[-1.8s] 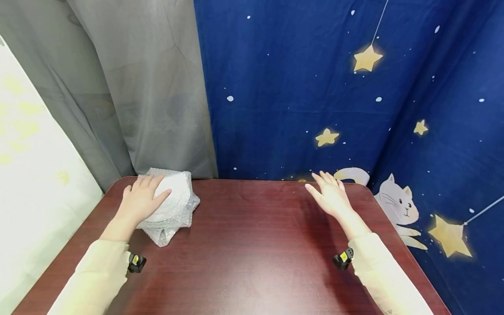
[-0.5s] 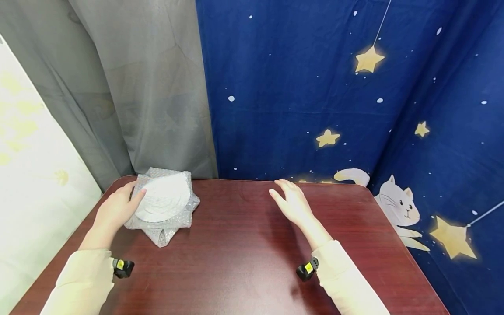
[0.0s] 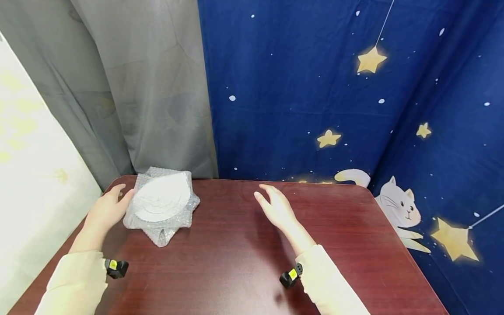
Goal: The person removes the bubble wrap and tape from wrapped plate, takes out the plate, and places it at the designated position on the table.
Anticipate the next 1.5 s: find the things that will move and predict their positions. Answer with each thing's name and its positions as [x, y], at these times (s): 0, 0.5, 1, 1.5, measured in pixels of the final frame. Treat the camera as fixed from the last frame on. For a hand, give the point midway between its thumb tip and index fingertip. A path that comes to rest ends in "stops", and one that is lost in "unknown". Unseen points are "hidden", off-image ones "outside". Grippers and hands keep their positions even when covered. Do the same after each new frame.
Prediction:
right hand: [253, 189] [238, 195] [224, 198] [214, 198]

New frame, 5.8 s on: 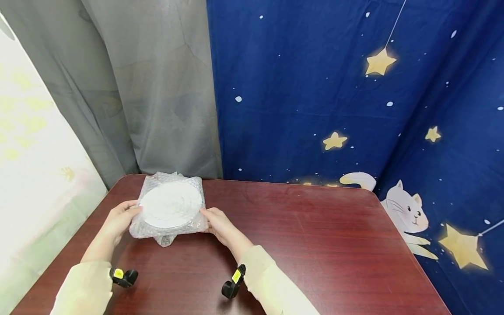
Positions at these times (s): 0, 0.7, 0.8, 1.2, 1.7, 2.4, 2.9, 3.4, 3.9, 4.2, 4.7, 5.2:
white plate with dark rim: [171, 205] [180, 202] [183, 203] [191, 204] [203, 206] [222, 209] [238, 214] [252, 218] [259, 221] stops
clear bubble wrap sheet: [171, 207] [180, 205] [183, 205] [191, 206] [204, 208] [222, 211] [238, 215] [252, 220] [260, 222] stops
right hand: [195, 212] [204, 208] [205, 209] [214, 210] [227, 211] [243, 215] [259, 220] [272, 225] [279, 229] stops

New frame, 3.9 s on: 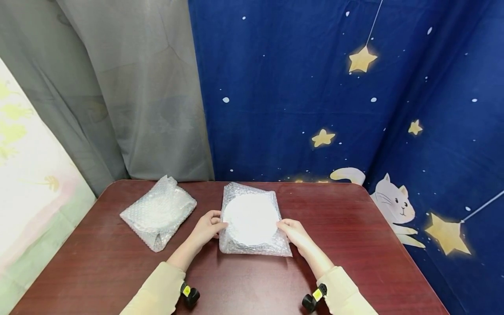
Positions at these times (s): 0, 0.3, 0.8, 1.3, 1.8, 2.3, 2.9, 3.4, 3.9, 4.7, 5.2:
right hand: [272, 227] [271, 227] [271, 227] [272, 225] [273, 222] [272, 217] [257, 207] [243, 205] [234, 207] [225, 214] [226, 218]

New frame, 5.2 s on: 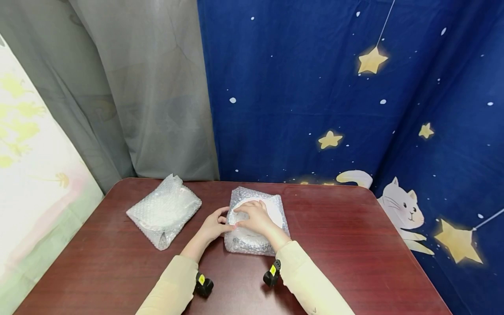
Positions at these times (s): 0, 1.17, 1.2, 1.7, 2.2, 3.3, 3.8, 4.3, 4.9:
right hand: [230, 218] [232, 222] [232, 222] [233, 222] [233, 222] [235, 219] [241, 214] [253, 211] [270, 209]

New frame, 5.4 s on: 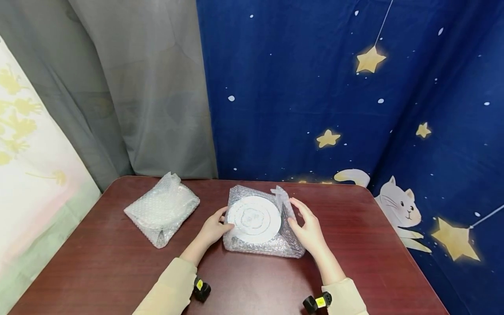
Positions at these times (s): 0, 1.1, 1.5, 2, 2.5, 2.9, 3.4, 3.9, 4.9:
clear bubble wrap sheet: [261, 222] [272, 222] [272, 223] [270, 223] [266, 224] [265, 223] [263, 222] stops
left hand: [226, 217] [225, 217] [227, 223] [220, 222] [207, 218] [202, 214] [197, 209] [194, 209] [208, 229]
right hand: [286, 210] [315, 214] [316, 220] [317, 223] [311, 225] [306, 227] [303, 227] [299, 222] [296, 220]

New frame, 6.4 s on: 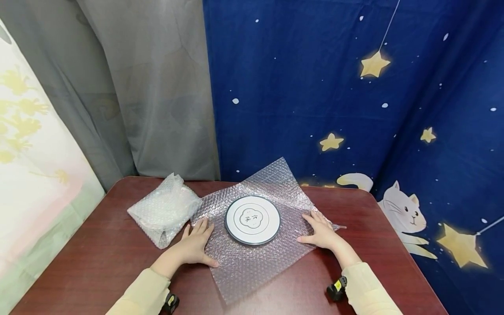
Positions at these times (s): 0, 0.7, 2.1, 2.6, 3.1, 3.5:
right hand: [296, 227] [290, 231] [273, 229] stops

